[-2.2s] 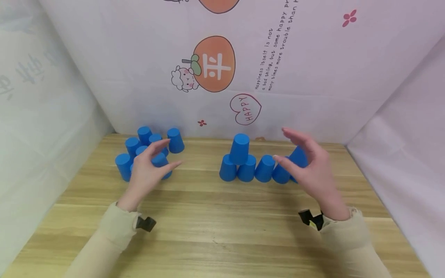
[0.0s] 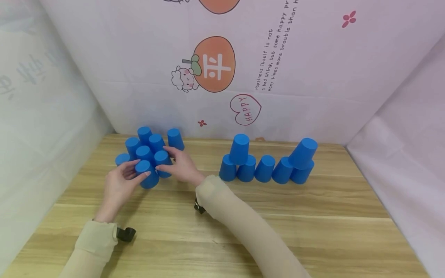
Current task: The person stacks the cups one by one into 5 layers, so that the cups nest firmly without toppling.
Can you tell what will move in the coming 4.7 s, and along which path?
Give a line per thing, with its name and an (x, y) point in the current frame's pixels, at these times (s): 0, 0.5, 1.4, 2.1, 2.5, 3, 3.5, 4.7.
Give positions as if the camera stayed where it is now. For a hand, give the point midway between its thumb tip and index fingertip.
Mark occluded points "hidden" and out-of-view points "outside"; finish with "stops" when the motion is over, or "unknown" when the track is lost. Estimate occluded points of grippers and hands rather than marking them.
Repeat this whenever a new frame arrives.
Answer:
blue plastic cup: (163, 164) (165, 166) (175, 178) (204, 176) (233, 173) (266, 164) (293, 136) (281, 151)
blue plastic cup: (147, 174) (147, 174) (147, 173) (147, 173) (147, 173) (147, 173) (147, 173) (188, 147)
left hand: (148, 166) (148, 166) (148, 166) (148, 166) (148, 166) (148, 166) (148, 166) (187, 141)
right hand: (164, 156) (166, 159) (177, 176) (211, 172) (241, 169) (278, 157) (309, 128) (289, 143)

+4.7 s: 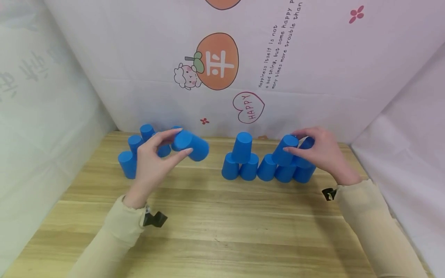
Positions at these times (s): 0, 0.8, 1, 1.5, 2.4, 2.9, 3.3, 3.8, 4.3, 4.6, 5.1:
blue plastic cup: (191, 146) (263, 120) (266, 133) (263, 147) stops
blue plastic cup: (128, 164) (128, 164) (128, 164) (128, 164) (128, 164) (128, 164) (128, 164) (128, 166) (134, 163) (148, 162) (154, 162)
blue plastic cup: (149, 155) (149, 155) (149, 155) (149, 155) (149, 155) (149, 155) (149, 155) (149, 155) (153, 157) (167, 157) (173, 156)
left hand: (189, 140) (265, 113) (271, 126) (273, 139) (267, 131) (223, 128) (172, 141) (131, 156) (137, 154) (151, 154) (156, 154)
right hand: (293, 142) (293, 142) (293, 143) (292, 142) (295, 137) (273, 145) (247, 169) (223, 187) (203, 187) (194, 173) (179, 154)

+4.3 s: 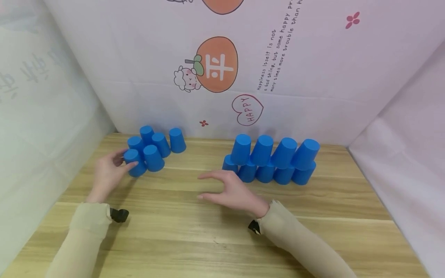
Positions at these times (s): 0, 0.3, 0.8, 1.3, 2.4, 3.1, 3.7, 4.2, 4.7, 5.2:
blue plastic cup: (135, 163) (149, 163) (154, 163) stops
blue plastic cup: (153, 158) (167, 158) (172, 157) (171, 158) (173, 162) (188, 167) (245, 156) (304, 140) (314, 131) (308, 132)
left hand: (137, 155) (150, 155) (156, 155) stops
right hand: (202, 188) (193, 175) (178, 156) (173, 151) (174, 156) (191, 163) (252, 148) (317, 129) (323, 117) (321, 121)

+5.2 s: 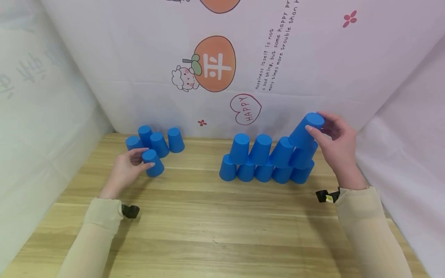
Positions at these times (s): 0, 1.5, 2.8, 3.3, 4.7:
blue plastic cup: (153, 163) (240, 125) (254, 126) stops
left hand: (154, 156) (244, 116) (256, 115) (228, 119) (162, 133)
right hand: (319, 120) (314, 124) (326, 121) (328, 122) (184, 133)

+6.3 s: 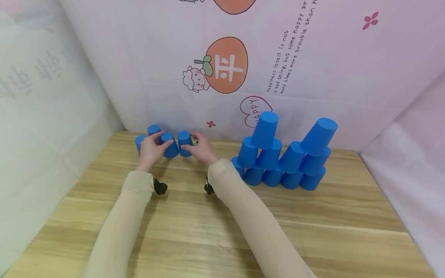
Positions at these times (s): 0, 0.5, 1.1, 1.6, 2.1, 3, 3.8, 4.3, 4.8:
blue plastic cup: (186, 144) (184, 147) (179, 144) (190, 154) (238, 152) (318, 111) (293, 130) stops
blue plastic cup: (170, 145) (169, 146) (168, 146) (169, 145) (170, 145) (169, 145) (170, 146) (183, 126) (228, 98)
left hand: (172, 136) (172, 136) (172, 136) (172, 136) (172, 136) (172, 137) (172, 138) (186, 118) (228, 88)
right hand: (190, 139) (187, 140) (180, 137) (191, 150) (247, 147) (334, 100) (303, 119) stops

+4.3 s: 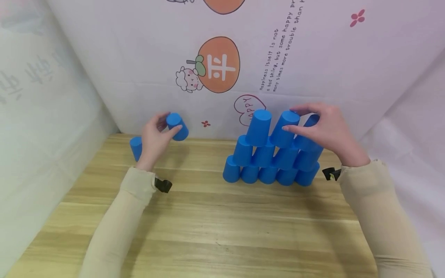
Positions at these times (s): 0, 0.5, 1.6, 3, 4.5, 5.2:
blue plastic cup: (177, 127) (220, 97) (282, 98) stops
blue plastic cup: (148, 134) (148, 134) (148, 134) (148, 134) (151, 138) (156, 149)
left hand: (180, 119) (220, 88) (291, 81) (203, 113) (152, 132) (156, 143)
right hand: (293, 118) (293, 119) (295, 120) (315, 125) (213, 180) (211, 181)

